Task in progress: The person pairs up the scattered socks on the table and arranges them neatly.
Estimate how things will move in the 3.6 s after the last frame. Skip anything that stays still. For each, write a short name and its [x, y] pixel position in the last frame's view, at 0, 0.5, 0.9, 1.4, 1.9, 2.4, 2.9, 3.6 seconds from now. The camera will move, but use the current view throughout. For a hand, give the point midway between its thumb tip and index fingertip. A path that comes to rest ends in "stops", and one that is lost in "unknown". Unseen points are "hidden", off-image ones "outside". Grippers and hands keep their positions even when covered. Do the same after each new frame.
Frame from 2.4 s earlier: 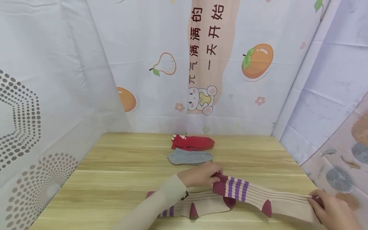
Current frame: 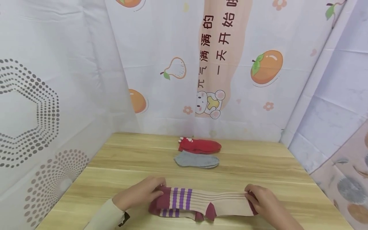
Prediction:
beige sock with purple stripes: [207, 202] [200, 200] [198, 205] [198, 205] [198, 204] [199, 197] [199, 188] [200, 177]
left hand: [163, 195] [156, 197] [156, 201] [169, 204] [176, 219] [177, 209] [176, 199] [178, 188]
right hand: [246, 197] [237, 194] [233, 199] [230, 200] [219, 217] [220, 209] [218, 198] [216, 188]

